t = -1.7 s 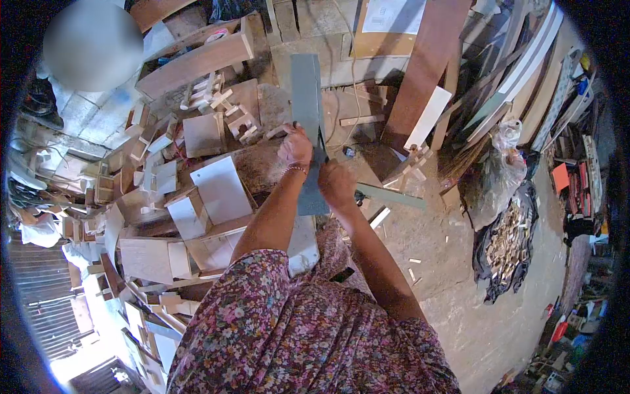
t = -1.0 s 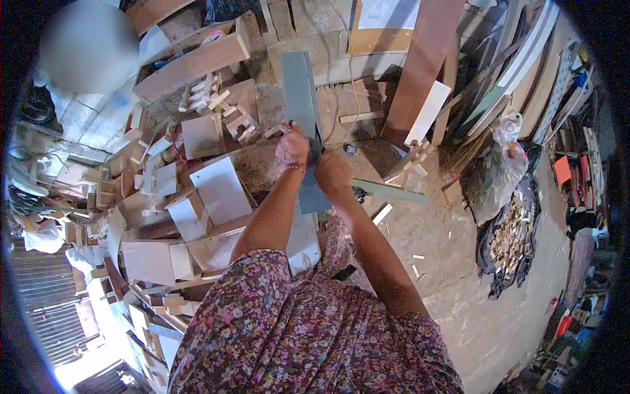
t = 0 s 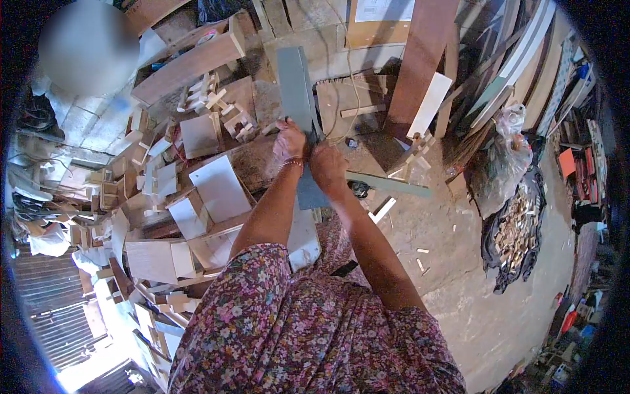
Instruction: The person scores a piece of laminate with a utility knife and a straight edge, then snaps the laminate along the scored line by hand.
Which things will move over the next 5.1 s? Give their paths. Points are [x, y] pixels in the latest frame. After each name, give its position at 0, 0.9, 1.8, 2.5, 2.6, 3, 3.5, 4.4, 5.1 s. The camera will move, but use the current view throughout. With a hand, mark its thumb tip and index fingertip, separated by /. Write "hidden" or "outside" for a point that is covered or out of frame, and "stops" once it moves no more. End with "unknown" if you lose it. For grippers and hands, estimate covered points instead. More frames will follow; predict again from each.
long grey-green laminate piece: [300, 116] [297, 114] [298, 126] [305, 133] [306, 132] [264, 142] [267, 142] [273, 135] [267, 140]
utility knife: [317, 138] [313, 131] [318, 153] [320, 151] [318, 153] [278, 164] [290, 184] [284, 162] [285, 170]
left hand: [292, 121]/[285, 128] [291, 121]/[285, 129] [298, 147]/[283, 140] [310, 197]/[297, 182] [309, 197]/[293, 184] [287, 203]/[271, 192] [279, 199]/[272, 189] [283, 196]/[273, 186] [282, 206]/[275, 192]
right hand: [316, 152]/[321, 155] [311, 141]/[318, 145] [313, 159]/[325, 160] [317, 159]/[324, 164] [316, 159]/[322, 163] [276, 170]/[289, 168] [285, 193]/[294, 194] [279, 168]/[289, 170] [281, 178]/[290, 178]

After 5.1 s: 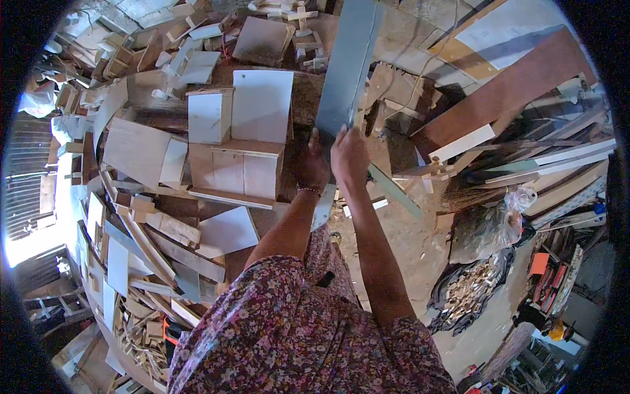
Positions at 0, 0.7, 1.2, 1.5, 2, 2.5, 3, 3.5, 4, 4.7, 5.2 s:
utility knife: [350, 124] [346, 154] [344, 148] [352, 108] [340, 152] [352, 111] [352, 125] [353, 139] [351, 142] [353, 117] [351, 124]
left hand: [319, 157]/[317, 139] [319, 148]/[314, 131] [318, 148]/[312, 130] [318, 147]/[313, 130] [321, 150]/[318, 135] [320, 146]/[311, 134] [322, 145]/[312, 129] [323, 145]/[311, 129] [320, 146]/[315, 129] [320, 141]/[316, 124] [327, 144]/[316, 127]
right hand: [344, 129]/[349, 135] [341, 156]/[348, 163] [340, 149]/[345, 158] [346, 111]/[351, 120] [334, 155]/[342, 165] [348, 116]/[352, 124] [348, 131]/[352, 140] [348, 147]/[354, 152] [348, 146]/[353, 152] [349, 120]/[353, 130] [348, 127]/[351, 137]

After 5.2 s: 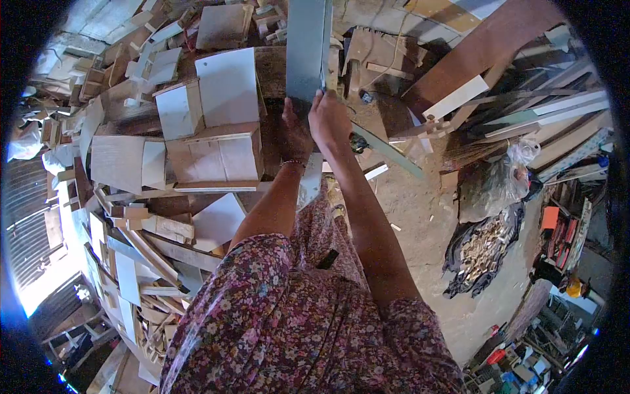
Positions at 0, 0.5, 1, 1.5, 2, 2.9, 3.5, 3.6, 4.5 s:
utility knife: [323, 88] [324, 87] [322, 82] [323, 76] [325, 79] [328, 100] [326, 93] [324, 79] [327, 109]
right hand: [319, 91]/[326, 101] [318, 91]/[326, 99] [318, 85]/[325, 94] [317, 79]/[325, 88] [319, 85]/[328, 94] [322, 107]/[329, 114] [321, 97]/[328, 103] [320, 82]/[326, 91] [322, 113]/[329, 121]

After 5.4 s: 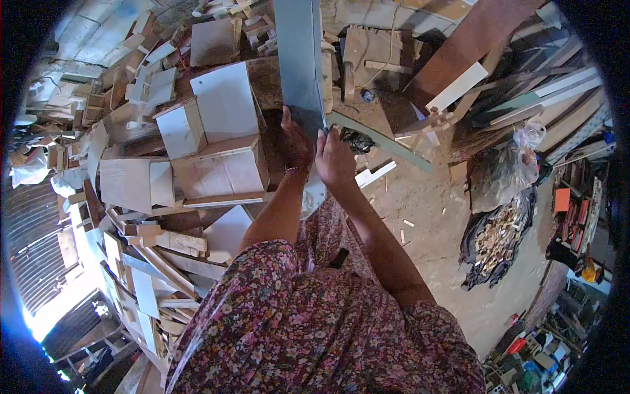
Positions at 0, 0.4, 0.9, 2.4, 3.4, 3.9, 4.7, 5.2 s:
long grey-green laminate piece: [299, 63] [298, 62] [299, 61] [296, 59] [296, 58] [296, 61] [287, 63] [282, 65]
utility knife: [325, 128] [322, 116] [322, 118] [321, 95] [321, 88] [320, 84] [319, 126] [320, 127]
right hand: [320, 130]/[331, 137] [316, 124]/[325, 132] [315, 121]/[323, 127] [316, 98]/[325, 103] [316, 95]/[323, 104] [316, 86]/[323, 100] [315, 133]/[326, 134] [317, 133]/[327, 134]

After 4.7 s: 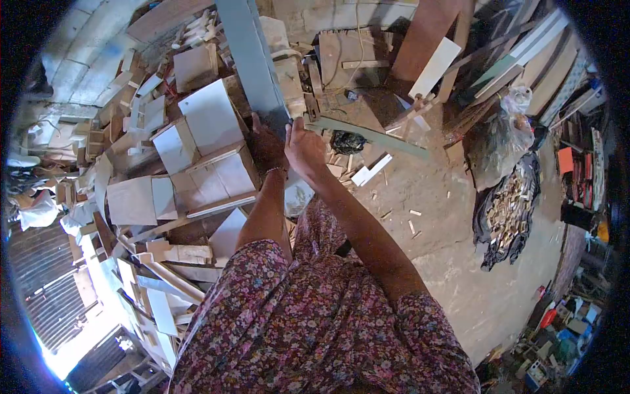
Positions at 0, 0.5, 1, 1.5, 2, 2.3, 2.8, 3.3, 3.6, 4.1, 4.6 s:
utility knife: [291, 120] [293, 122] [290, 120] [276, 90] [280, 95] [293, 139] [293, 131] [279, 97] [285, 103] [283, 104] [288, 115]
left hand: [267, 125]/[253, 115] [275, 129]/[256, 115] [277, 125]/[265, 110] [273, 121]/[258, 109] [274, 125]/[260, 111] [269, 120]/[255, 107] [273, 122]/[257, 108] [276, 124]/[262, 112] [279, 122]/[266, 109] [274, 123]/[261, 110] [273, 123]/[258, 111]
right hand: [288, 127]/[300, 127] [291, 127]/[301, 126] [288, 127]/[298, 124] [274, 96]/[283, 99] [276, 102]/[288, 103] [289, 142]/[298, 141] [288, 134]/[297, 135] [275, 102]/[284, 107] [281, 107]/[291, 111] [280, 108]/[290, 115] [283, 120]/[295, 125]

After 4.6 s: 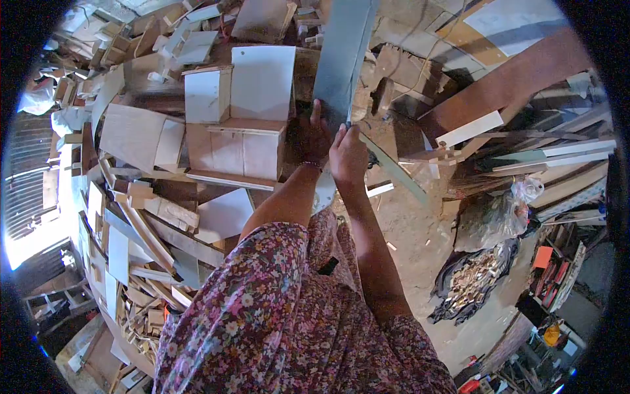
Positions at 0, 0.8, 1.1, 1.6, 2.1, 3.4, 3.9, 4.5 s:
utility knife: [348, 122] [352, 98] [345, 128] [346, 115] [353, 84] [351, 106] [352, 99] [354, 96]
left hand: [325, 120]/[316, 101] [326, 119]/[315, 101] [324, 122]/[315, 103] [325, 119]/[318, 98] [327, 119]/[319, 97] [325, 117]/[315, 97] [324, 119]/[313, 100] [322, 103]/[337, 100]
right hand: [342, 125]/[349, 135] [348, 101]/[354, 110] [339, 131]/[346, 139] [341, 119]/[348, 126] [348, 89]/[353, 96] [345, 107]/[351, 117] [346, 103]/[350, 114] [350, 99]/[354, 107]

